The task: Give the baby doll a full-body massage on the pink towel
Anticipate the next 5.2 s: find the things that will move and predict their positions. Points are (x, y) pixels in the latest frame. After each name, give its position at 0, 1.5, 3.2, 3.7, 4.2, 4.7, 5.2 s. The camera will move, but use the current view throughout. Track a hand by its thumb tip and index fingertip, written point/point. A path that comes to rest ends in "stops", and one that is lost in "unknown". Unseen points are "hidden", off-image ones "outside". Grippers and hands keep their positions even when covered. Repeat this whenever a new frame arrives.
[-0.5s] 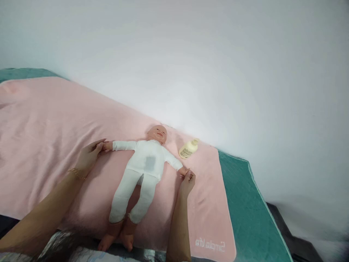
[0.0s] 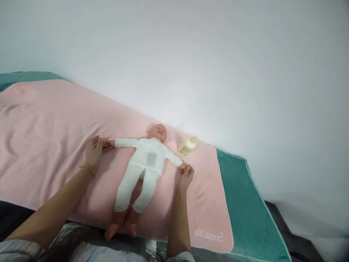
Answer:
left hand: (101, 139)/(100, 135) (106, 219)/(115, 207) (108, 226)/(120, 220) (108, 227)/(119, 220) (122, 192)/(131, 184) (136, 171)/(139, 161) (120, 213)/(130, 207)

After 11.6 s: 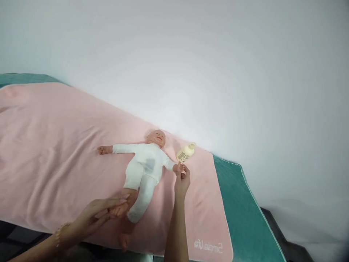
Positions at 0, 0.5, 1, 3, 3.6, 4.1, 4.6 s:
left hand: (113, 210)/(123, 199) (106, 239)/(119, 228) (107, 216)/(118, 207) (110, 230)/(123, 223) (131, 187)/(137, 177) (118, 221)/(130, 211) (111, 239)/(123, 231)
right hand: (179, 167)/(181, 165) (186, 174)/(182, 174) (183, 171)/(183, 170) (183, 171)/(185, 168) (153, 172)/(150, 163) (186, 168)/(186, 168) (180, 187)/(188, 182)

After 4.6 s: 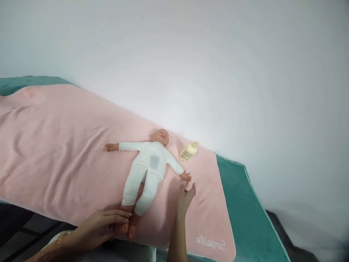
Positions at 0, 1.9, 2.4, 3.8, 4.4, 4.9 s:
left hand: (118, 229)/(129, 223) (113, 149)/(111, 143) (137, 151)/(136, 143) (112, 153)/(110, 146) (136, 154)/(137, 148) (144, 162)/(145, 156)
right hand: (183, 184)/(191, 180) (136, 229)/(137, 213) (155, 193)/(156, 178) (137, 236)/(140, 219) (155, 193)/(159, 177) (158, 189)/(163, 174)

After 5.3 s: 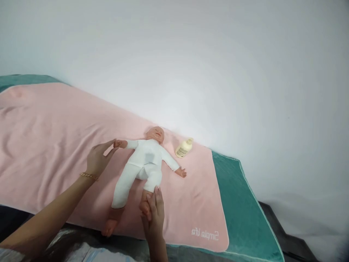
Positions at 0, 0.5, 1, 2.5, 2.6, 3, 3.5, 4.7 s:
left hand: (115, 147)/(116, 140) (107, 149)/(104, 145) (120, 148)/(120, 143) unknown
right hand: (144, 211)/(148, 195) (136, 228)/(137, 213) (146, 203)/(147, 191) (132, 227)/(131, 213) (132, 226)/(130, 212) (136, 210)/(136, 197) (145, 181)/(146, 167) (136, 225)/(132, 213)

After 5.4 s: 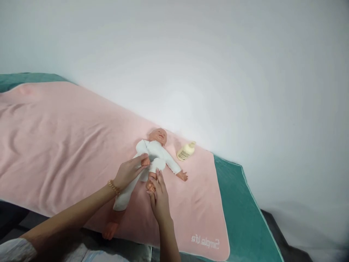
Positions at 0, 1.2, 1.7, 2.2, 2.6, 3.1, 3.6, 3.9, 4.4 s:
right hand: (150, 188)/(149, 176) (137, 227)/(134, 216) (151, 208)/(151, 194) (155, 184)/(158, 170) (155, 192)/(159, 176) (140, 222)/(144, 205) (144, 217)/(145, 201) (154, 197)/(157, 181) (155, 181)/(157, 168)

